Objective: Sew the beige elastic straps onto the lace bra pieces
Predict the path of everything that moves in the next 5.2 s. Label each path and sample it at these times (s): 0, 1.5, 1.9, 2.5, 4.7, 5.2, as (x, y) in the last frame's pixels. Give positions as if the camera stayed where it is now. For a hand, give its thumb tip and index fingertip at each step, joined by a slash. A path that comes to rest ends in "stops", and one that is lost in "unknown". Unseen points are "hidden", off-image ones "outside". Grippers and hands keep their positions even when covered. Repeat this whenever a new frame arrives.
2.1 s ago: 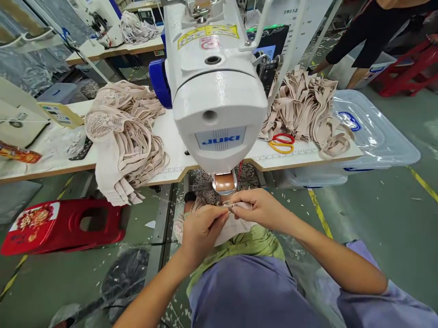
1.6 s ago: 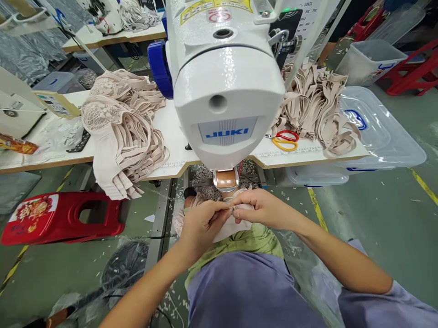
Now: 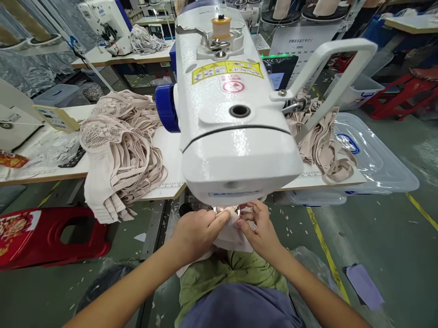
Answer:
beige lace bra piece with strap: (231, 235) (239, 230) (240, 229) (226, 271) (240, 241) (227, 263)
left hand: (210, 220)/(225, 213) (217, 219)/(223, 214) (218, 219)/(221, 213) (208, 243)/(210, 260) (218, 222)/(219, 230) (219, 232)/(224, 237)
right hand: (240, 218)/(242, 201) (236, 200)/(229, 191) (239, 204)/(233, 190) unknown

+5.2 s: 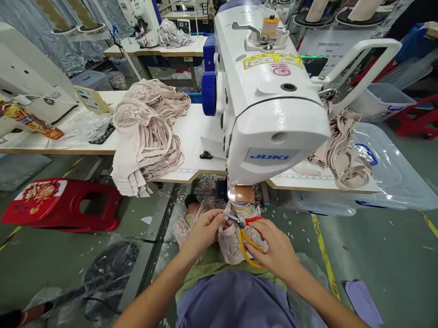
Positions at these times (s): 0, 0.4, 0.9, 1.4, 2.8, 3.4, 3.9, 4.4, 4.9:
beige lace bra piece with strap: (234, 242) (233, 242) (233, 240) (228, 240) (244, 235) (255, 213) (255, 213) (256, 212) (248, 210)
scissors with red and yellow handles: (246, 232) (246, 231) (255, 237) (241, 233) (288, 164) stops
left hand: (230, 214)/(232, 221) (227, 214)/(232, 221) (225, 210)/(224, 220) (223, 210)/(225, 219) (243, 212)/(239, 224) (237, 202)/(236, 198) (236, 201)/(233, 205) (238, 200)/(235, 198) (228, 202)/(227, 198)
right hand: (248, 239)/(245, 225) (248, 238)/(245, 223) (259, 246)/(253, 231) (243, 238)/(239, 224) (254, 215)/(240, 207) (250, 179)/(251, 179) (247, 176)/(252, 181) (247, 177)/(247, 179) (242, 175)/(241, 176)

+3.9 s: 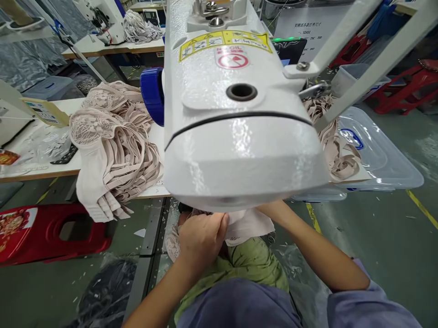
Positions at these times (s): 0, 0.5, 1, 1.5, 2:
left hand: (223, 216)/(222, 218) (225, 216)/(223, 211) (214, 219)/(213, 213) (225, 221)/(224, 217) (222, 226)/(224, 220)
right hand: (233, 184)/(239, 188) (233, 185)/(234, 187) (227, 184)/(227, 185) (236, 182)/(239, 187) (237, 183)/(240, 186)

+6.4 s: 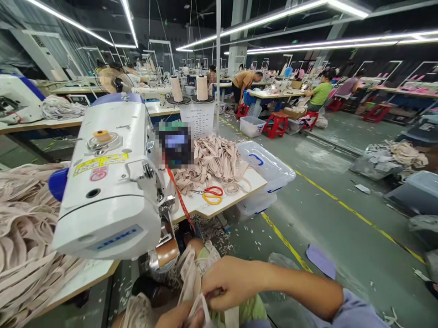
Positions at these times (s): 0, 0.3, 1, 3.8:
beige lace bra piece with strap: (198, 292) (198, 298) (197, 319) (184, 282)
right hand: (206, 304)/(208, 311) (200, 266)/(202, 275) (184, 288)/(189, 303) (168, 229)/(170, 229)

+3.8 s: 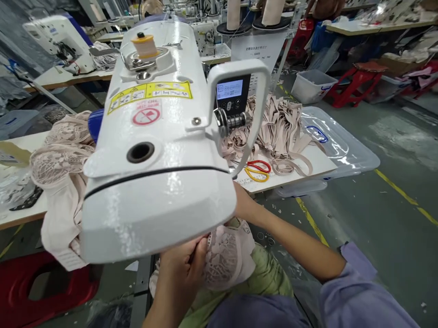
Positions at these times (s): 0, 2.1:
beige lace bra piece with strap: (226, 256) (231, 240)
left hand: (203, 241)/(211, 235) (221, 242)/(216, 222)

